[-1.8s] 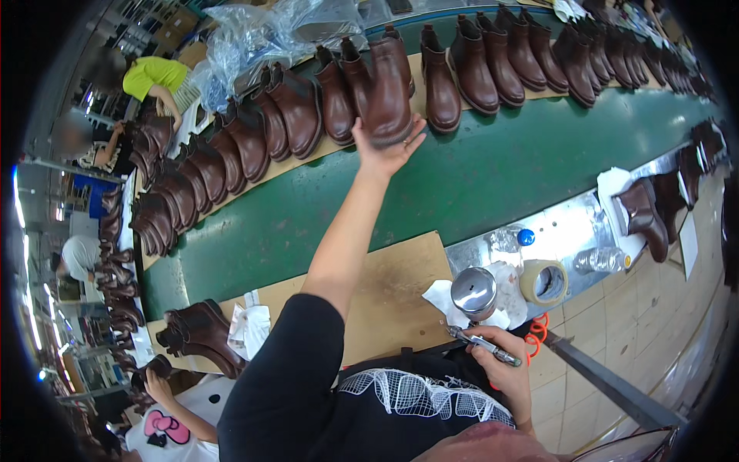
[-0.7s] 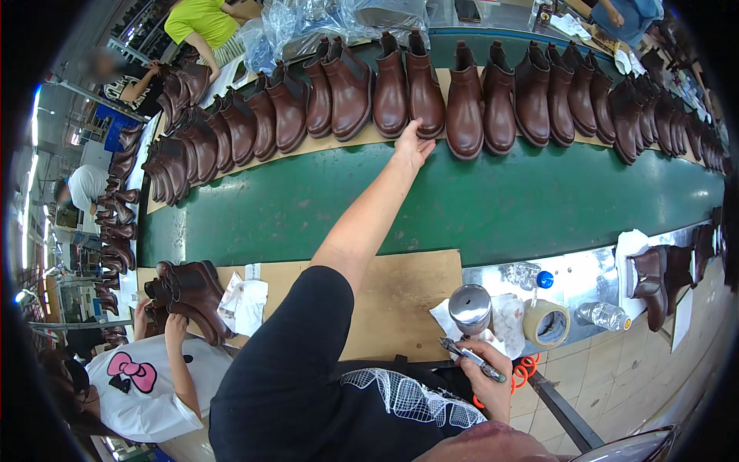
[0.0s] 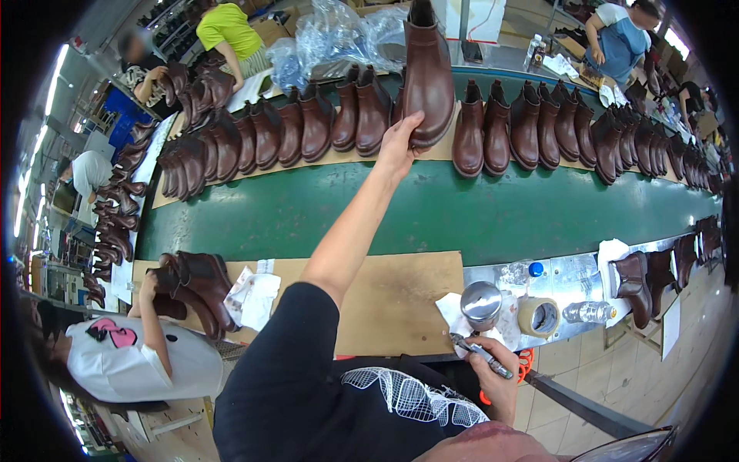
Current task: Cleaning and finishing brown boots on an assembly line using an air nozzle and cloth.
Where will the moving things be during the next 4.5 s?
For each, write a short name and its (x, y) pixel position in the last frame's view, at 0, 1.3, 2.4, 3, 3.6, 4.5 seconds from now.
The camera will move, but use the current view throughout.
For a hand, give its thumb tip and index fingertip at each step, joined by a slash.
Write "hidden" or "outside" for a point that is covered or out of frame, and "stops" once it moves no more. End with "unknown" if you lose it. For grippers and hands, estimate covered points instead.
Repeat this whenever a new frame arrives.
metal spray gun with cup: (482, 327) (454, 381) (456, 404) (467, 400) (454, 405) (482, 397)
brown leather ankle boot: (427, 75) (342, 363) (371, 382) (371, 400) (371, 403) (389, 382)
left hand: (411, 111)/(421, 113) (379, 350)/(370, 312) (348, 331)/(382, 321) (342, 332)/(388, 333) (350, 330)/(384, 343) (357, 322)/(398, 345)
right hand: (471, 357)/(471, 343) (431, 413)/(441, 398) (431, 427)/(442, 413) (455, 423)/(460, 407) (431, 430)/(443, 421) (452, 429)/(467, 413)

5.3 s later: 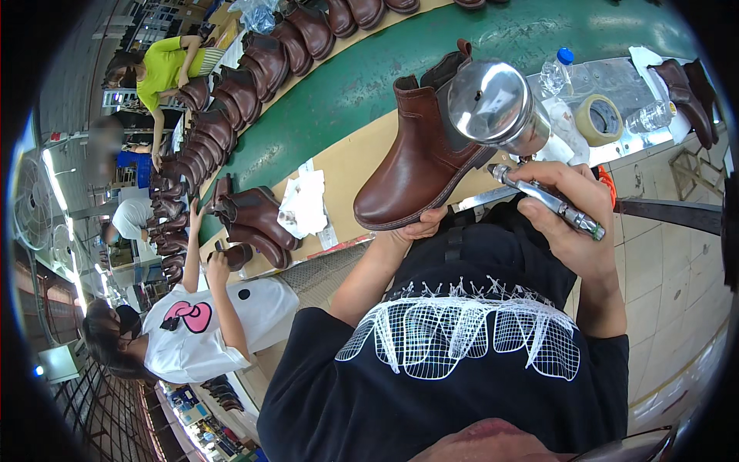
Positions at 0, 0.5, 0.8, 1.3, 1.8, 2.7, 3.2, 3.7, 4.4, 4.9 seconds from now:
metal spray gun with cup: (520, 146) (535, 147) (542, 134) (545, 125) (541, 107) (544, 100) (531, 106) (530, 102) (544, 117) (560, 101)
brown leather ankle boot: (421, 150) (427, 146) (426, 147) (430, 156) (432, 164) (418, 19) outside outside stops
brown leather ankle boot: (401, 5) (401, 5) (401, 5) (401, 5) (401, 5) (401, 5) (401, 5) outside outside (394, 82)
left hand: (400, 160)/(455, 167) (399, 154)/(464, 161) (395, 157)/(458, 165) (401, 166)/(453, 177) (402, 171)/(456, 178) (399, 26)/(439, 23) (433, 3)/(454, 21) outside/(416, 5) (388, 16)/(401, 19) (353, 105)/(413, 83)
right hand: (524, 207)/(525, 180) (533, 203)/(532, 179) (538, 186)/(541, 167) (542, 177)/(543, 160) (538, 161)/(539, 140) (543, 142)/(538, 128) (532, 141)/(526, 125) (531, 137)/(526, 122) (543, 161)/(539, 145) (563, 151)/(550, 132)

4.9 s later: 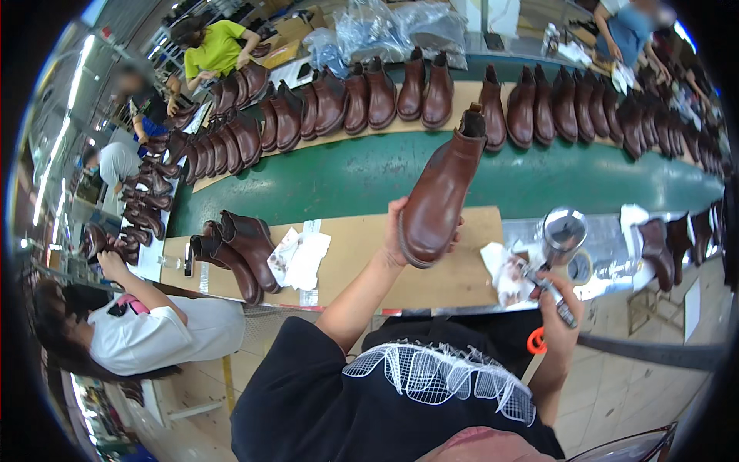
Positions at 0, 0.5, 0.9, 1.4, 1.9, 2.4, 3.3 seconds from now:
metal spray gun with cup: (558, 258) (547, 243) (540, 246) (500, 269) (485, 280) (495, 280) (540, 257)
brown leather ankle boot: (441, 194) (431, 228) (431, 229) (425, 226) (416, 219) (420, 218) (422, 223)
left hand: (404, 200)/(456, 203) (446, 296)/(433, 262) (448, 301)/(441, 272) (448, 299)/(440, 269) (447, 296)/(432, 260) (446, 298)/(431, 257) (434, 302)/(429, 259)
right hand: (546, 292)/(542, 277) (527, 293)/(529, 270) (517, 291)/(524, 272) (479, 318)/(490, 295) (469, 331)/(477, 304) (478, 323)/(485, 305) (521, 292)/(525, 277)

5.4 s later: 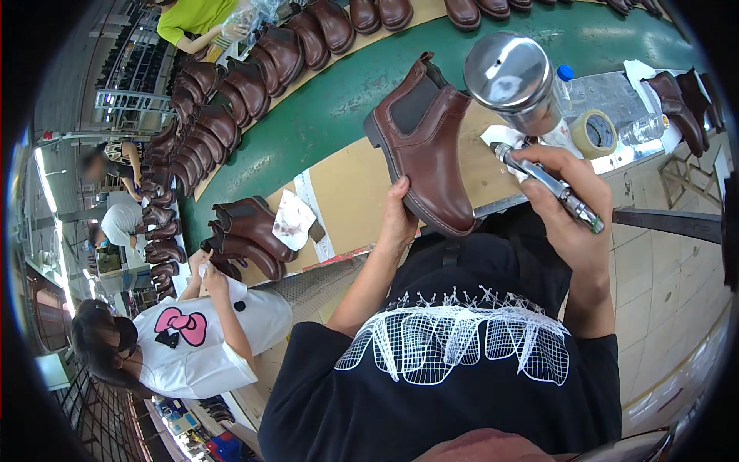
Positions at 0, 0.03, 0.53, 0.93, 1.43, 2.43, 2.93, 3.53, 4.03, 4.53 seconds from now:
metal spray gun with cup: (531, 125) (530, 126) (547, 130) (523, 147) (528, 141) (517, 132) (519, 131) (538, 147) (567, 113) (505, 160)
brown leather ankle boot: (423, 144) (423, 145) (424, 166) (418, 163) (430, 136) (427, 1) (443, 8) stops
brown leather ankle boot: (395, 13) (395, 13) (395, 13) (395, 13) (395, 13) (395, 13) outside outside (393, 110) (407, 162)
left hand: (403, 177)/(421, 165) (400, 176)/(421, 165) (382, 169)/(433, 158) (389, 168)/(436, 167) (395, 140)/(444, 138) (431, 15)/(443, 31) (391, 6)/(402, 21) (343, 5)/(359, 1) (347, 141)/(406, 124) (366, 184)/(414, 172)
right hand: (520, 188)/(524, 163) (520, 186)/(525, 162) (535, 184)/(540, 162) (518, 205)/(523, 181) (533, 186)/(528, 166) (519, 164)/(514, 149) (520, 163)/(516, 148) (538, 188)/(532, 171) (558, 171)/(551, 143) (492, 212)/(497, 169)

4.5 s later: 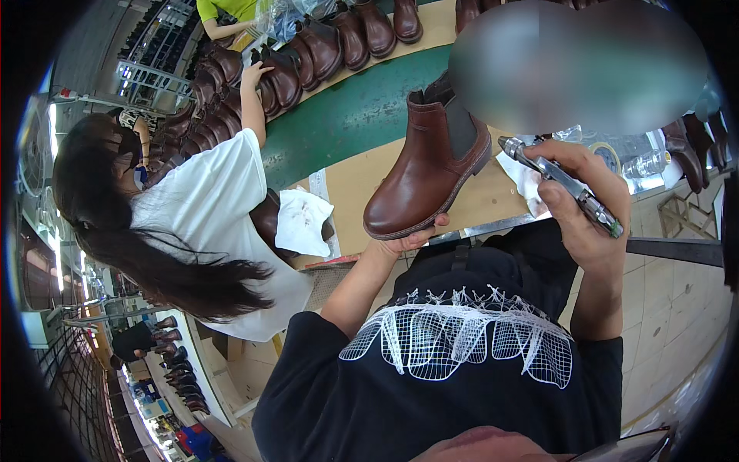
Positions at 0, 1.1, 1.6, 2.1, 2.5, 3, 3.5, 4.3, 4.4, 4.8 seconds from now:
metal spray gun with cup: (547, 150) (549, 182) (563, 173) (573, 149) (578, 134) (553, 164) (550, 181) (548, 162) (547, 161) (542, 159)
brown leather ankle boot: (427, 164) (448, 166) (457, 173) (464, 183) (464, 182) (456, 170) (453, 154) (436, 153) (439, 155) (444, 142)
left hand: (395, 174)/(441, 169) (396, 175)/(448, 175) (401, 182)/(449, 181) (409, 188)/(446, 180) (406, 186)/(450, 183) (393, 187)/(452, 182) (415, 202)/(443, 179) (403, 181)/(443, 178) (404, 183)/(446, 180) (405, 175)/(455, 175)
right hand: (535, 189)/(540, 157) (536, 222)/(537, 202) (555, 207)/(557, 190) (560, 197)/(564, 179) (565, 180)/(567, 161) (548, 205)/(549, 182) (544, 215)/(546, 197) (542, 205)/(542, 186) (540, 202)/(541, 185) (537, 197)/(538, 184)

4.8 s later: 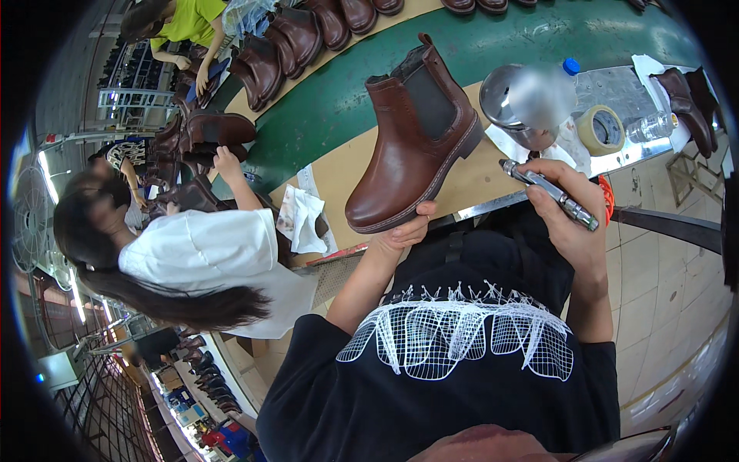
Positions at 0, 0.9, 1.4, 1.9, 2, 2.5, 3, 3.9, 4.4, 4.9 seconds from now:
metal spray gun with cup: (533, 146) (525, 104) (524, 112) (528, 120) (533, 125) (578, 116) (455, 70) (441, 185) (477, 161) (541, 125)
brown leather ankle boot: (413, 141) outside outside stops
brown leather ankle boot: (388, 6) (388, 6) outside outside outside (385, 71) (382, 135) (378, 137) (379, 135) (388, 137)
left hand: (388, 170)/(441, 165) (407, 8)/(431, 16) outside/(391, 10) outside outside (419, 119)/(415, 99) (434, 201)/(403, 167) (440, 204)/(404, 169) (437, 211)/(403, 167) (425, 216)/(399, 175)
right hand: (530, 192)/(530, 175) (527, 138)/(522, 125) (525, 143)/(521, 130) (531, 158)/(527, 143) (535, 165)/(530, 149) (567, 179)/(561, 154) (462, 163)/(463, 120) (443, 259)/(446, 222) (472, 229)/(476, 200) (526, 188)/(528, 159)

